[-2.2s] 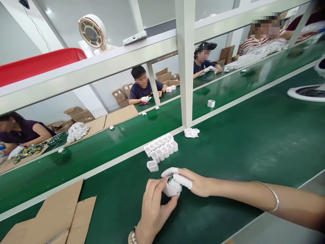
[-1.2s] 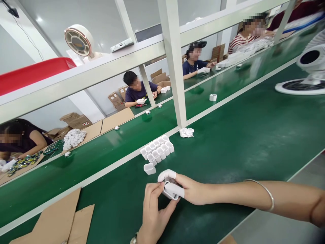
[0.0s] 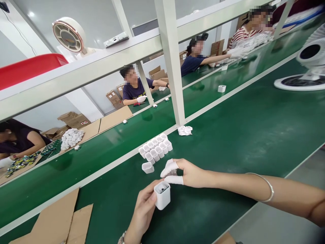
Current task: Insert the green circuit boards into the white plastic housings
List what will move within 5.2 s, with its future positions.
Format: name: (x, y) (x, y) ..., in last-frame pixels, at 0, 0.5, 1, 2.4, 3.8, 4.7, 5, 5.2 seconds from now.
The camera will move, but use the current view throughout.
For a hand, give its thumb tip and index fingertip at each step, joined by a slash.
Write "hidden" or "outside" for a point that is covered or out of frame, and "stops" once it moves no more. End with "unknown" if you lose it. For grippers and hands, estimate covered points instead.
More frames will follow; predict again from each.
white plastic housing: (162, 195) (163, 201) (164, 204) (167, 208) (153, 166) (158, 129) stops
green circuit board with white pad: (162, 188) (166, 195) (167, 199) (171, 206) hidden hidden hidden hidden
left hand: (156, 193)/(164, 181) (156, 187)/(168, 190) (158, 188)/(170, 198) (164, 190)/(176, 204) (143, 183)/(147, 169) (120, 171)/(123, 170) (125, 172)/(127, 170) (123, 172)/(126, 171)
right hand: (166, 182)/(161, 178) (170, 194)/(163, 192) (170, 197)/(163, 196) (174, 212)/(166, 197) (163, 167)/(159, 161) (173, 127)/(169, 123) (181, 136)/(184, 130) (180, 133)/(184, 129)

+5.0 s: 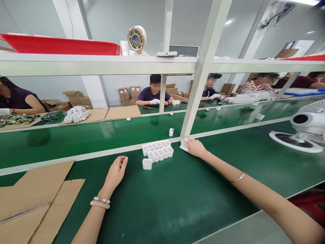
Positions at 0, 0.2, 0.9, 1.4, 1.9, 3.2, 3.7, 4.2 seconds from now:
crumpled white cloth glove: (184, 145) (185, 144) (187, 144) (196, 136) (194, 140) (117, 228) (166, 180) (203, 139)
left hand: (127, 159)/(127, 159) (126, 158)/(126, 159) (127, 159)/(127, 160) (127, 159)/(126, 160) (127, 159)/(127, 161) (127, 161)/(127, 162) (112, 157)/(114, 160) (120, 159)/(118, 162)
right hand: (183, 147)/(186, 144) (183, 144)/(186, 142) (185, 148)/(192, 146) (195, 133)/(198, 141) (191, 138)/(190, 140) outside/(135, 226) (170, 189)/(180, 185) (203, 132)/(208, 139)

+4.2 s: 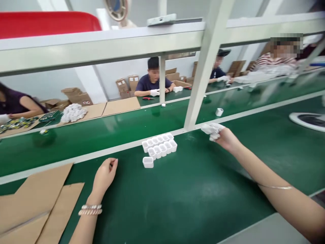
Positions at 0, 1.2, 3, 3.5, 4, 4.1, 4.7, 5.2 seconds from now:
crumpled white cloth glove: (211, 130) (195, 136) stops
white plastic housing: (148, 162) (148, 162) (148, 162) (148, 162) (148, 162) (148, 162) (149, 163) (139, 156)
left hand: (118, 160)/(117, 163) (124, 163)/(118, 173) unknown
right hand: (210, 123)/(217, 130) (196, 140)/(201, 141) (153, 210)/(139, 203) (154, 209)/(140, 201) (155, 208)/(140, 201) (155, 209)/(141, 201) (153, 173)/(149, 183) (153, 169)/(152, 182)

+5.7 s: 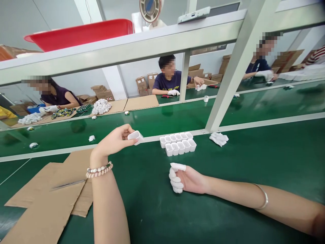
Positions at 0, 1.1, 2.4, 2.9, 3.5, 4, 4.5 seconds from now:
white plastic housing: (135, 138) (94, 164) (69, 129) (76, 137) (149, 134) (154, 133) (153, 132)
green circuit board with white pad: (92, 138) hidden hidden (81, 158) hidden hidden hidden
left hand: (140, 140)/(133, 138) (83, 158)/(97, 152) (54, 131)/(66, 123) (89, 135)/(81, 128) (155, 146)/(156, 125) (159, 141)/(163, 124) (158, 140)/(159, 125)

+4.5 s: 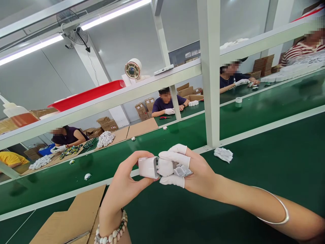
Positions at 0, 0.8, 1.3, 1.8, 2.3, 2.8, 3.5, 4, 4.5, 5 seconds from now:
white plastic housing: (148, 167) (154, 163) (149, 157) (167, 146) (180, 145) (182, 143) (182, 144) (167, 148) stops
green circuit board with white pad: (165, 167) (165, 161) (157, 152) hidden hidden hidden hidden hidden hidden hidden
white plastic housing: (167, 168) (167, 168) (167, 168) (167, 168) (167, 167) (166, 169) (137, 171) (117, 170) (109, 170) (123, 177)
green circuit board with white pad: (87, 176) (87, 176) (87, 176) (87, 176) (87, 176) (87, 176) (87, 176) (84, 174) (82, 171) (115, 174)
left hand: (155, 174)/(153, 159) (160, 171)/(157, 156) (163, 161)/(153, 149) (164, 171)/(161, 153) (169, 174)/(169, 164) (166, 174)/(166, 167) (139, 176)/(137, 168) (121, 176)/(117, 168) (112, 177)/(112, 163) (123, 184)/(126, 168)
right hand: (163, 180)/(159, 158) (160, 178)/(159, 140) (161, 170)/(156, 153) (175, 146)/(174, 143) (185, 145)/(186, 142) (182, 144)/(183, 141) (186, 139)/(182, 138) unknown

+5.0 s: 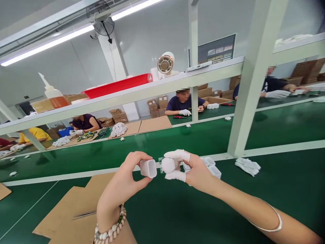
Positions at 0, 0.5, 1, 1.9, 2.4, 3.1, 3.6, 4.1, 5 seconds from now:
white plastic housing: (148, 169) (161, 167) (162, 167) (166, 168) (169, 168) (188, 173) (188, 168) (190, 159) (191, 161)
green circuit board with white pad: (167, 165) (185, 161) (184, 161) (190, 161) (196, 160) (222, 162) (231, 157) (244, 144) (254, 146)
left hand: (148, 175)/(152, 160) (160, 174)/(165, 161) (162, 174)/(166, 162) (167, 176)/(171, 163) (171, 176)/(174, 162) (184, 181)/(192, 162) (183, 176)/(189, 157) (186, 165)/(191, 150) (187, 169)/(193, 151)
right hand: (167, 176)/(165, 157) (174, 175)/(167, 160) (179, 172)/(174, 166) (178, 177)/(173, 164) (185, 179)/(173, 160) (189, 179)/(171, 143) (189, 166)/(172, 142) (189, 158)/(174, 142) (189, 157)/(173, 140)

